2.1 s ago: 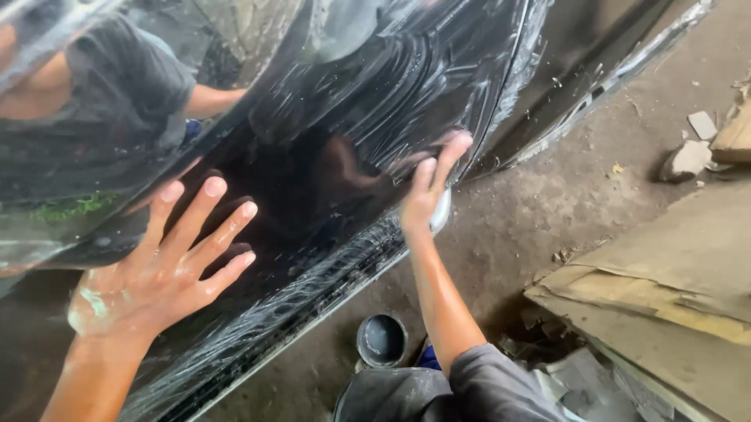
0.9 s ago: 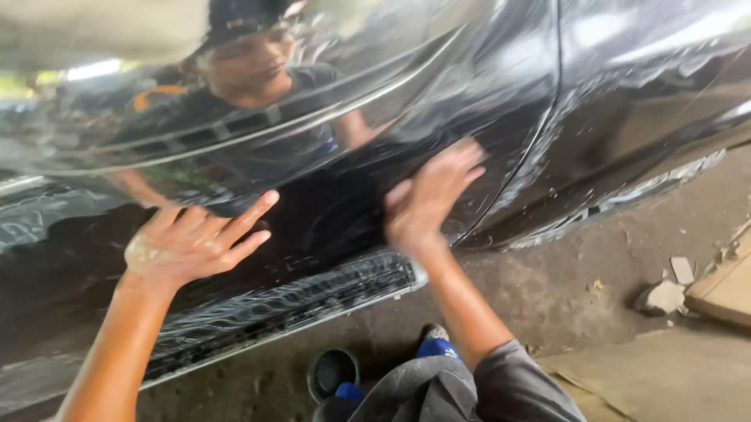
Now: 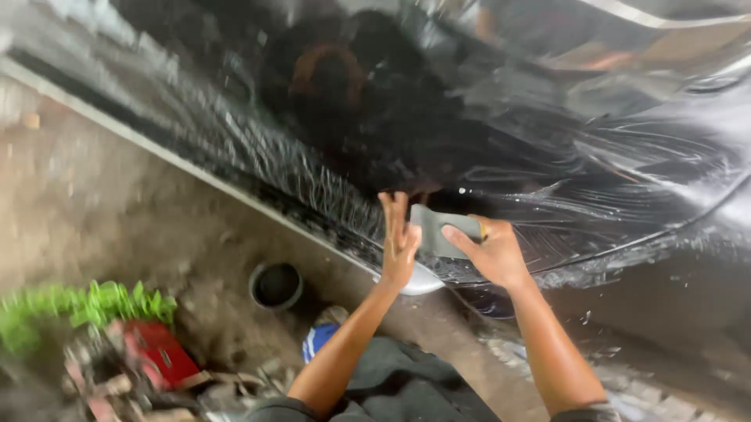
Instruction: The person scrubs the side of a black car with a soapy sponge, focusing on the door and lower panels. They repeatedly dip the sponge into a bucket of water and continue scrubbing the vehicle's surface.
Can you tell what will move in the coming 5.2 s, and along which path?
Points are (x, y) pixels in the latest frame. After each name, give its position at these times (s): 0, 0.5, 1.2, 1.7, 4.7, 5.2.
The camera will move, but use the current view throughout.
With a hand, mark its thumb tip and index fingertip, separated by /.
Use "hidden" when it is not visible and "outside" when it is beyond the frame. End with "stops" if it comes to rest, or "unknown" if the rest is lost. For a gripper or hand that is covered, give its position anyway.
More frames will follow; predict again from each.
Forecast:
grey and yellow sponge: (447, 233) (426, 248) (364, 217) (334, 204) hidden (363, 218)
left hand: (413, 225)/(385, 193) (413, 257)/(424, 219) (368, 207)/(332, 198) (342, 196)/(316, 187) (402, 255)/(379, 249) (382, 228)/(353, 217)
right hand: (449, 231)/(450, 228) (428, 245)/(418, 240) (554, 173)/(556, 162) (537, 173)/(544, 156) (504, 178)/(507, 148) (502, 188)/(502, 156)

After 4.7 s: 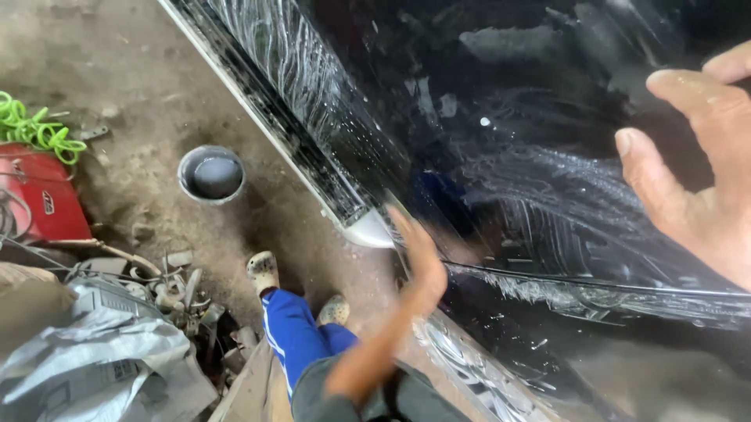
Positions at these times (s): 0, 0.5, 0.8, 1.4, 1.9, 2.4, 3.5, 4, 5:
grey and yellow sponge: hidden (388, 156) (430, 183) (420, 171) (397, 123) (393, 133) (348, 70) (367, 93) (394, 193)
left hand: (413, 221)/(388, 204) (406, 175)/(376, 152) (441, 188)/(410, 158) (437, 185)/(401, 151) (405, 143)/(384, 111) (409, 159)/(375, 121) (379, 107)/(347, 75) (395, 128)/(361, 90) (406, 198)/(378, 164)
right hand: (638, 138)/(680, 85) (627, 152)/(654, 102) (587, 145)/(519, 131) (518, 249)/(476, 188) (488, 229)/(442, 167) (497, 228)/(453, 171) (471, 243)/(427, 181) (495, 229)/(456, 166) (494, 249)/(459, 189)

